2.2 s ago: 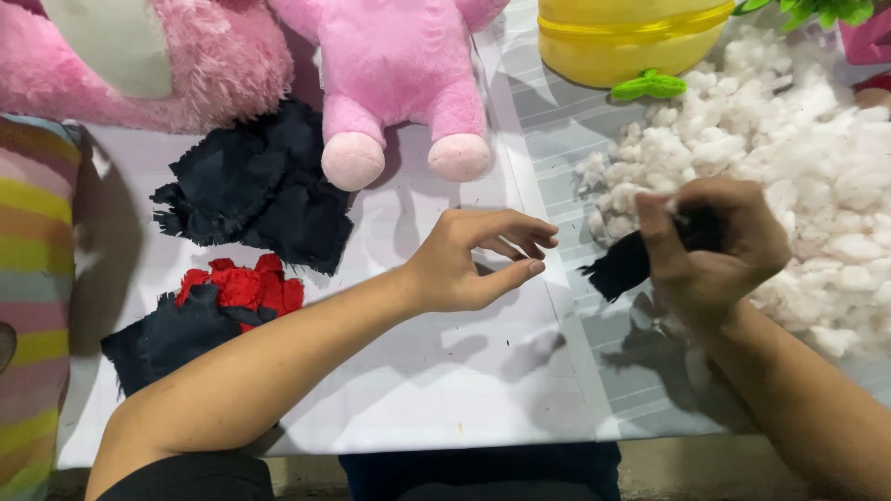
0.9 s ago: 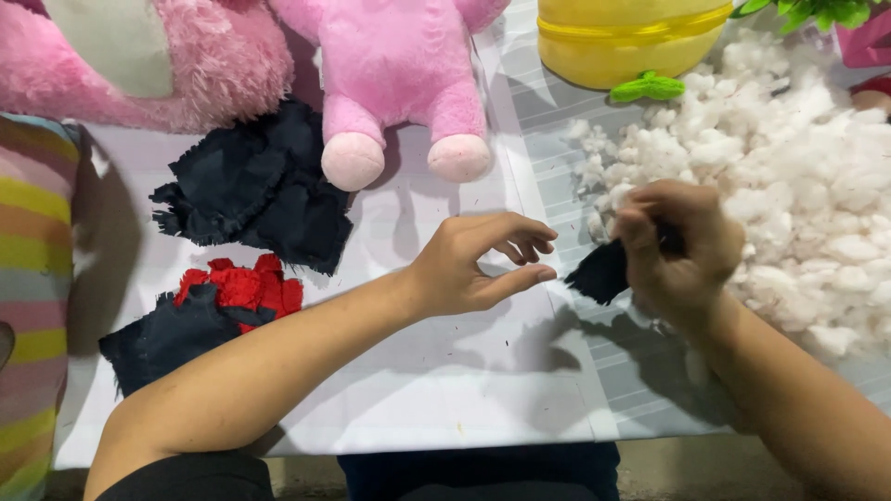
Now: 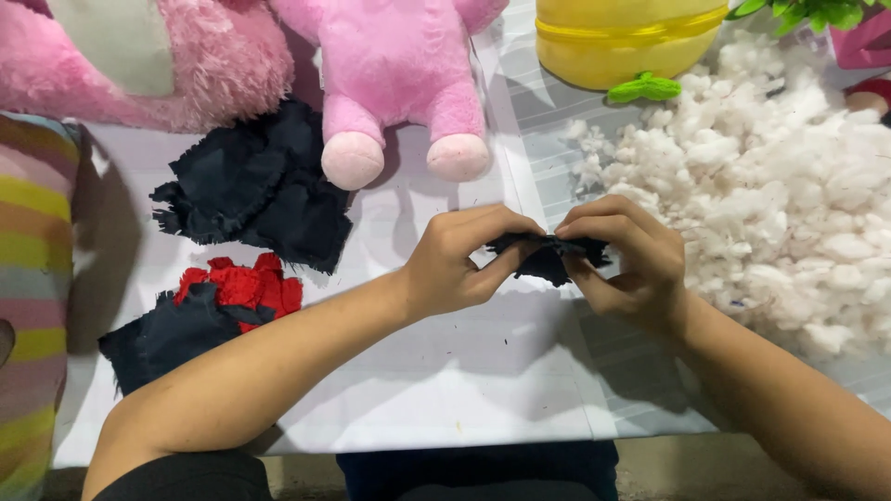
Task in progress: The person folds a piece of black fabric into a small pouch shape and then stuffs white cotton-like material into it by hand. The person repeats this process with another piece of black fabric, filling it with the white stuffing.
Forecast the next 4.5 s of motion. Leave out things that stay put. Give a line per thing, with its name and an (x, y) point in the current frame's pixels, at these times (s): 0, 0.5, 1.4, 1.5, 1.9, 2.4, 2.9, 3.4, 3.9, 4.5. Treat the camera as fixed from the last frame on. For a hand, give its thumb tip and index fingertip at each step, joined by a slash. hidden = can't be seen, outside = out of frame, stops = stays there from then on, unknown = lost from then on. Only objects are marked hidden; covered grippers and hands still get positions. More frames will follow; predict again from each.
black frayed fabric piece: (547, 257) (543, 275) (536, 262) (535, 269) (541, 263) (534, 262) (536, 258) (531, 255) (532, 278) (525, 258)
left hand: (532, 243)/(546, 236) (540, 251)/(547, 239) (539, 249)/(535, 247) (540, 251)/(538, 249) (538, 250)/(545, 237) (537, 246)/(538, 237) (538, 248)/(541, 236) (536, 240)/(540, 232) (536, 247)/(533, 253) (527, 238)/(538, 233)

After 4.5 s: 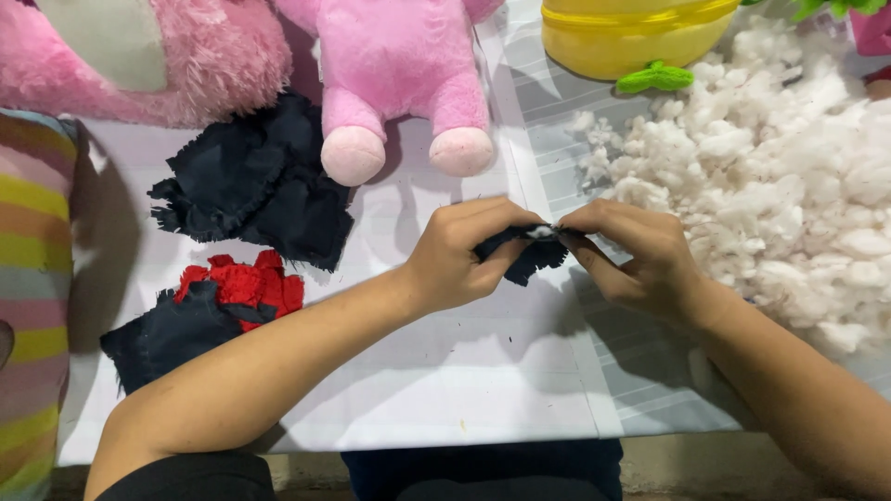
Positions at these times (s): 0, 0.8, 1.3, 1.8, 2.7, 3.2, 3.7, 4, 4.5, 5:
small white cotton tuft: (540, 232) hidden hidden hidden (534, 242) (525, 219) (524, 225) (531, 239) (527, 232) (533, 239)
left hand: (531, 234)/(543, 229) (543, 241)/(545, 237) (545, 242)/(555, 227) (540, 237)/(556, 233) (543, 244)/(543, 234) (528, 218)/(528, 215) (533, 225)/(535, 218) (543, 239)/(546, 234) (536, 230)/(534, 224) (546, 241)/(547, 233)
right hand: (568, 231)/(557, 233) (563, 243)/(552, 236) (552, 249)/(553, 245) (565, 243)/(556, 239) (558, 246)/(550, 243) (560, 235)/(545, 239) (570, 235)/(557, 232) (567, 233)/(557, 232) (565, 233)/(553, 225) (560, 239)/(555, 229)

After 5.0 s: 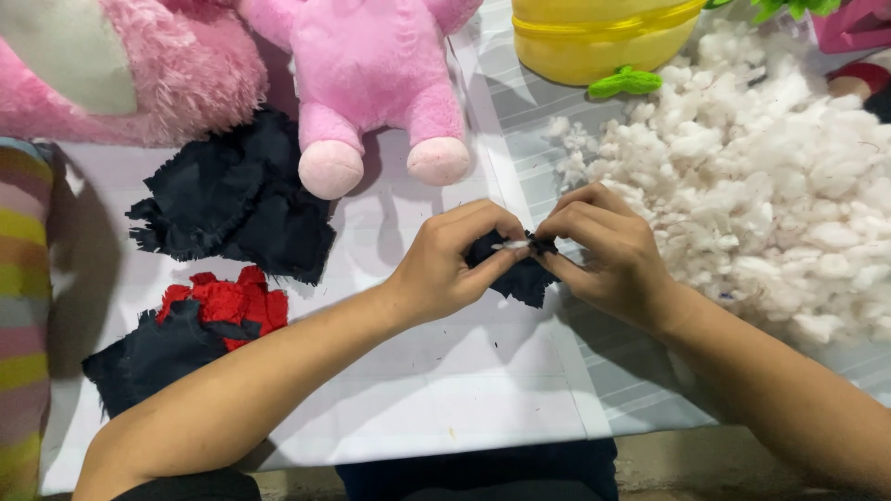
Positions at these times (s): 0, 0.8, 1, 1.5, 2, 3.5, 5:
black frayed fabric piece: (519, 270) (519, 281) (523, 275) (512, 270) (514, 265) (557, 244) (368, 370)
small white cotton tuft: (511, 245) (505, 242) (507, 244) (509, 240) (505, 228) (508, 226) hidden
left hand: (523, 246)/(523, 238) (518, 248)/(520, 238) (520, 249)/(521, 241) (519, 249)/(520, 236) (515, 243)/(516, 232) (513, 231)/(517, 226) unknown
right hand: (539, 243)/(533, 234) (532, 241)/(524, 237) (534, 237)/(529, 235) (534, 238)/(527, 229) (538, 236)/(535, 229) (564, 216)/(564, 220) (384, 337)/(322, 339)

